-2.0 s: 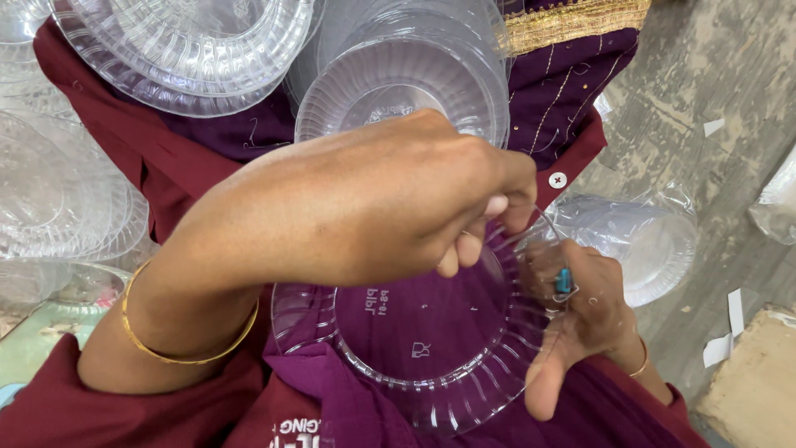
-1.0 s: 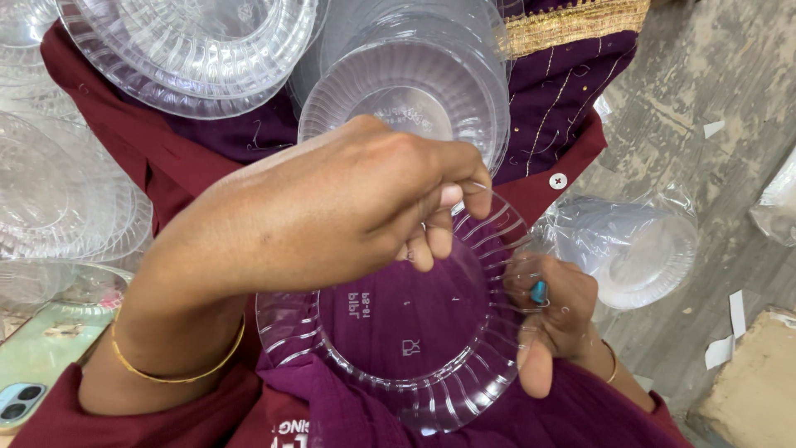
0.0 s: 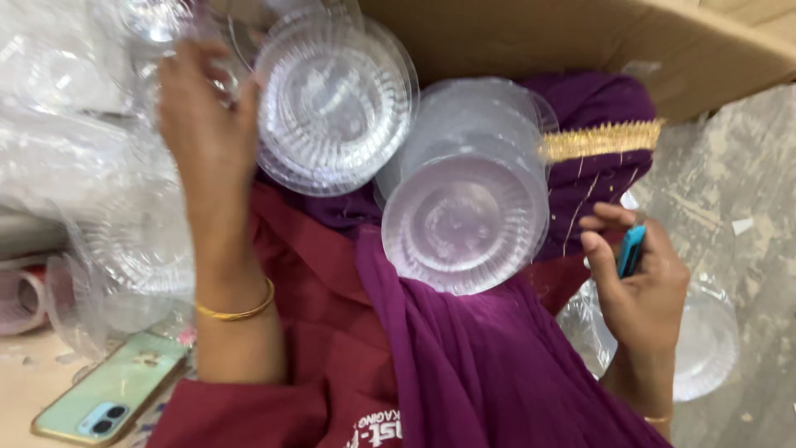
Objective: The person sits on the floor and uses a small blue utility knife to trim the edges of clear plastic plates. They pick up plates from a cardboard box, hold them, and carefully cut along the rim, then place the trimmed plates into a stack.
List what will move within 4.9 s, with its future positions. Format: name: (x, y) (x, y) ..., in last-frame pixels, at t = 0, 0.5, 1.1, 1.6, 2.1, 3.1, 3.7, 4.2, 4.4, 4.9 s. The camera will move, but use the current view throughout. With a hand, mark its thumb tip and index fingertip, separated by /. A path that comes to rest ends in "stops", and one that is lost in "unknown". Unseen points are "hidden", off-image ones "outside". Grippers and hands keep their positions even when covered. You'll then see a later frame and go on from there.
blue utility knife: (631, 249) (586, 227) (571, 190) hidden hidden (627, 230) (657, 242) (610, 228) (659, 235) (658, 230)
clear plastic plate: (338, 97) (334, 108) (485, 159) (566, 123) (570, 128) (581, 145) (591, 187) (526, 109) (559, 149) (544, 212)
left hand: (258, 78)/(223, 52) (258, 89)/(247, 87) (392, 118)/(396, 113) (478, 164)/(469, 93) (439, 176)/(477, 142) (456, 145)/(462, 105) (459, 118)/(478, 77) (444, 133)/(467, 94) (442, 157)/(476, 138) (465, 176)/(489, 189)
right hand: (591, 233)/(605, 212) (550, 227)/(564, 201) (513, 164)/(521, 135) (594, 118)/(641, 77) (544, 134)/(557, 105) (630, 186)/(669, 135) (643, 196)/(664, 152) (629, 221)/(621, 174) (632, 249)/(611, 215) (619, 329)/(628, 249)

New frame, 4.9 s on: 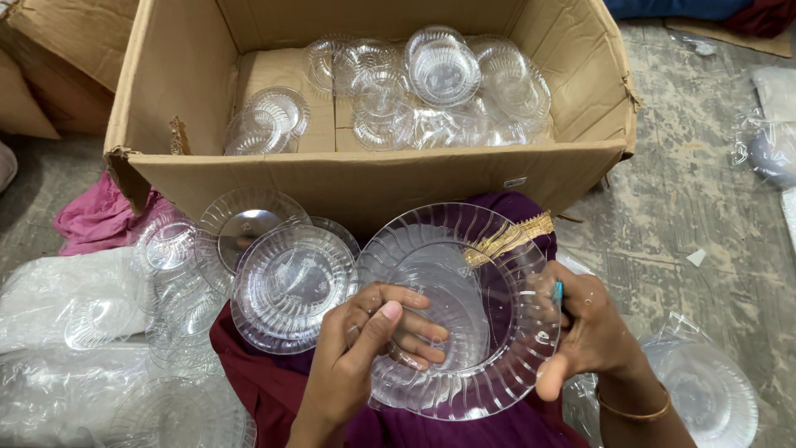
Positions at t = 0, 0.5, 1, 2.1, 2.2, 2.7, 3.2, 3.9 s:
blue utility knife: (557, 294) (552, 299) (538, 296) (527, 296) (528, 298) (522, 297) (520, 305) (555, 317)
clear plastic plate: (458, 309) (451, 310) (438, 301) (425, 278) (425, 280) (423, 270) (418, 255) (417, 260)
left hand: (391, 301)/(420, 303) (384, 297)/(416, 305) (372, 296)/(404, 298) (365, 287)/(396, 282) (365, 288)/(396, 282) (363, 284)/(393, 276) (364, 283)/(390, 266) (380, 284)/(386, 270)
right hand: (560, 386)/(553, 314) (555, 378)/(552, 320) (516, 388)/(529, 313) (500, 378)/(521, 310) (498, 375)/(518, 309) (495, 356)/(512, 305) (484, 358)/(510, 319) (550, 327)/(529, 322)

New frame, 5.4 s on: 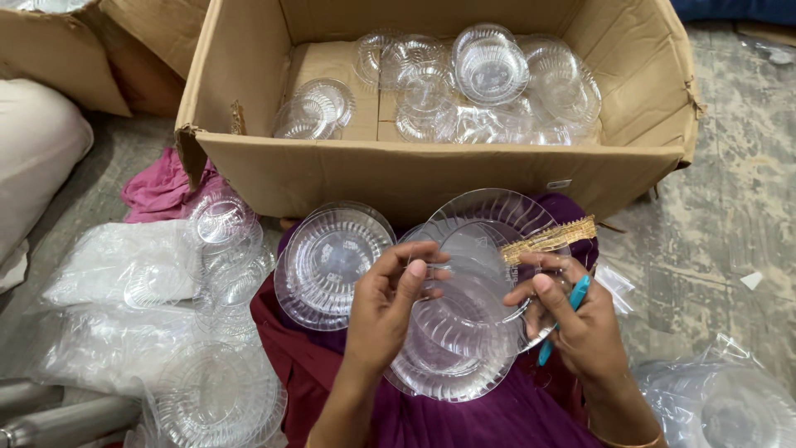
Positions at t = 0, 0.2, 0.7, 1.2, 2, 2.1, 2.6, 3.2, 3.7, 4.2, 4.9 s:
blue utility knife: (568, 311) (571, 313) (543, 336) (602, 313) (591, 313) (591, 314) (589, 310) (591, 319) (550, 311) (559, 299) (583, 287)
clear plastic plate: (491, 274) (498, 272) (476, 288) (503, 332) (511, 292) (512, 294) (507, 294) (490, 326) (459, 338) (446, 331) (446, 331)
clear plastic plate: (338, 261) (338, 261) (338, 261) (338, 261) (338, 261) (338, 261) (338, 261) (338, 261) (340, 259) (323, 238) (501, 245)
left hand: (418, 263)/(433, 247) (424, 264)/(441, 236) (404, 261)/(431, 242) (460, 288)/(462, 247) (469, 290)/(476, 235) (471, 288)/(479, 233) (460, 280)/(452, 231) (458, 292)/(468, 246) (304, 254)/(286, 241) (259, 232)/(262, 213) (442, 274)/(417, 213)
right hand: (544, 278)/(528, 258) (546, 279)/(532, 259) (515, 308)/(509, 278) (570, 281)/(563, 252) (571, 277)/(559, 256) (570, 282)/(561, 256) (564, 275)/(558, 252) (567, 287)/(553, 264) (509, 299)/(509, 271) (516, 288)/(520, 262) (553, 253)/(568, 213)

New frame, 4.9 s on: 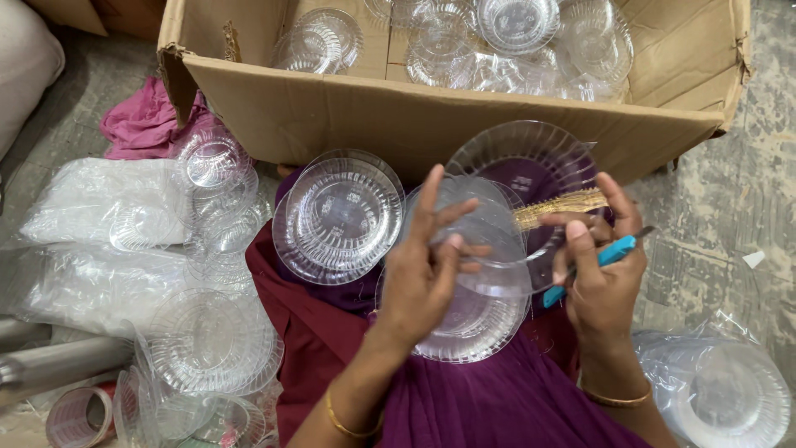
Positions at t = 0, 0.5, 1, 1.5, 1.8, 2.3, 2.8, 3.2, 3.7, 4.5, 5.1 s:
blue utility knife: (603, 259) (580, 281) (609, 252) (612, 246) (629, 240) (609, 231) (580, 218) (580, 224) (611, 235) (582, 279) (596, 274)
clear plastic plate: (522, 209) (494, 331) (524, 226) (525, 248) (550, 193) (521, 193) (475, 167) (451, 170) (490, 190) (456, 293) (456, 293)
clear plastic plate: (338, 221) (338, 221) (338, 221) (338, 221) (338, 221) (338, 221) (338, 221) (338, 221) (338, 221) (327, 219) (294, 198)
left hand: (457, 236)/(435, 168) (440, 305)/(497, 233) (466, 242)/(453, 171) (453, 230)/(459, 181) (469, 238)/(449, 171) (437, 221)/(421, 166) (384, 211)/(367, 167) (349, 202)/(345, 193) (306, 188)/(297, 169) (261, 207)/(255, 200) (219, 193)/(216, 178)
right hand: (577, 221)/(598, 179) (539, 282)/(517, 236) (583, 214)/(585, 179) (577, 217)/(571, 179) (607, 194)/(629, 156) (585, 187)/(599, 149) (554, 175)/(566, 132) (545, 187)/(537, 170) (577, 201)/(567, 186) (541, 276)/(536, 252) (554, 265)/(548, 244)

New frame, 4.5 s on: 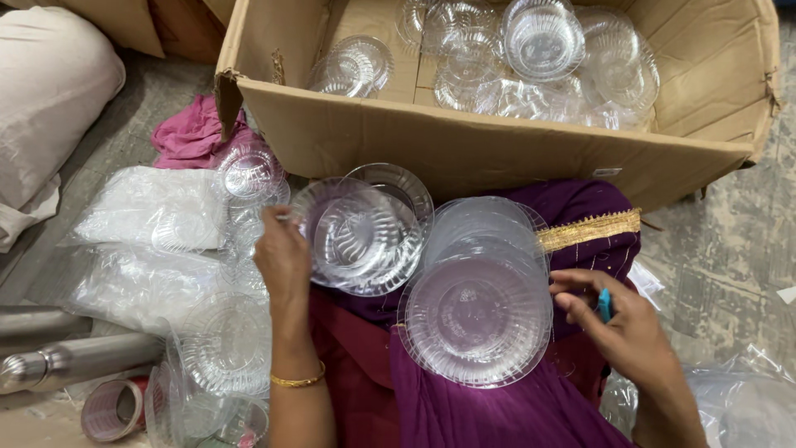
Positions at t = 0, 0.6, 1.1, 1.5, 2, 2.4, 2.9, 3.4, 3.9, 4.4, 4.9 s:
blue utility knife: (604, 305) (619, 301) (632, 303) (667, 300) (672, 276) (643, 280) (642, 283) (638, 288) (592, 302) (618, 291) (643, 277)
clear plastic plate: (352, 233) (326, 213) (527, 311) (579, 259) (578, 238) (531, 231) (513, 229) (511, 232) (469, 312) (464, 312) hidden
clear plastic plate: hidden hidden (366, 237) (366, 237) (366, 237) (366, 237) (366, 237) (366, 237) (367, 238) (350, 211) (552, 242)
left hand: (292, 219)/(287, 212) (259, 205)/(258, 191) (475, 268)/(502, 222) (499, 270)/(498, 210) (485, 268)/(475, 210) (439, 241)/(435, 222) (421, 240)/(418, 218) (423, 238)/(419, 217) (335, 234)/(308, 213) (291, 200)/(291, 170) (471, 248)/(465, 195)
right hand: (562, 300)/(558, 275) (576, 290)/(570, 268) (592, 267)/(590, 235) (644, 258)/(659, 223) (649, 227)/(661, 196) (609, 247)/(624, 207) (605, 252)/(607, 229) (602, 254)/(603, 231) (553, 299)/(544, 278) (571, 280)/(564, 252) (618, 232)/(625, 201)

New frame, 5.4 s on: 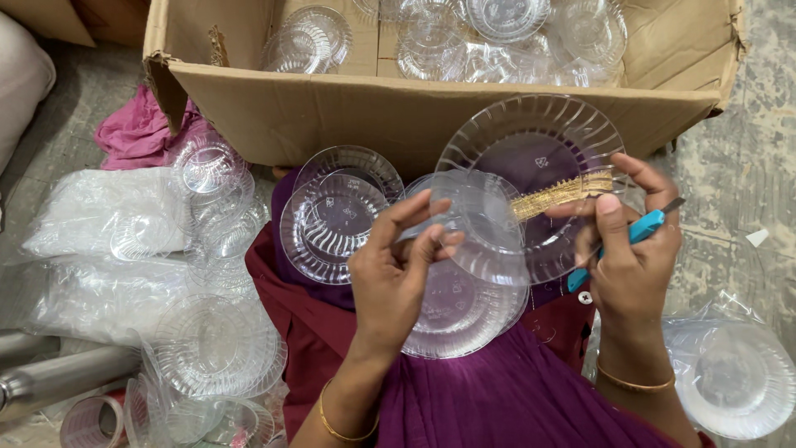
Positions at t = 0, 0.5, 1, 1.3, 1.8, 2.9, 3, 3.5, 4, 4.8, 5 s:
blue utility knife: (628, 239) (633, 247) (634, 251) (622, 254) (641, 237) (589, 256) (604, 256) (603, 250) (589, 232) (577, 243) (561, 253)
clear plastic plate: (531, 190) (513, 191) (518, 188) (521, 256) (543, 217) (431, 288) (431, 288) (431, 288) (431, 288) hidden hidden
clear plastic plate: (348, 198) (348, 198) (348, 198) (348, 198) (348, 198) (348, 198) (348, 198) (325, 179) (429, 213) (461, 190) (456, 192)
left hand: (436, 228)/(428, 191) (413, 225)/(409, 202) (426, 233)/(413, 184) (430, 238)/(441, 192) (454, 247)/(449, 187) (305, 190)/(281, 176) (303, 194)/(291, 185) (284, 167)/(278, 166) (386, 163)/(386, 154) (433, 230)/(439, 190) (425, 234)/(425, 188)
right hand: (610, 193)/(617, 164) (614, 202)/(597, 187) (612, 209)/(594, 195) (582, 227)/(569, 204) (610, 197)/(617, 162) (547, 241)/(539, 222) (562, 238)/(554, 222) (579, 228)/(580, 210) (582, 213)/(572, 200) (597, 227)/(588, 217) (561, 252)/(551, 235)

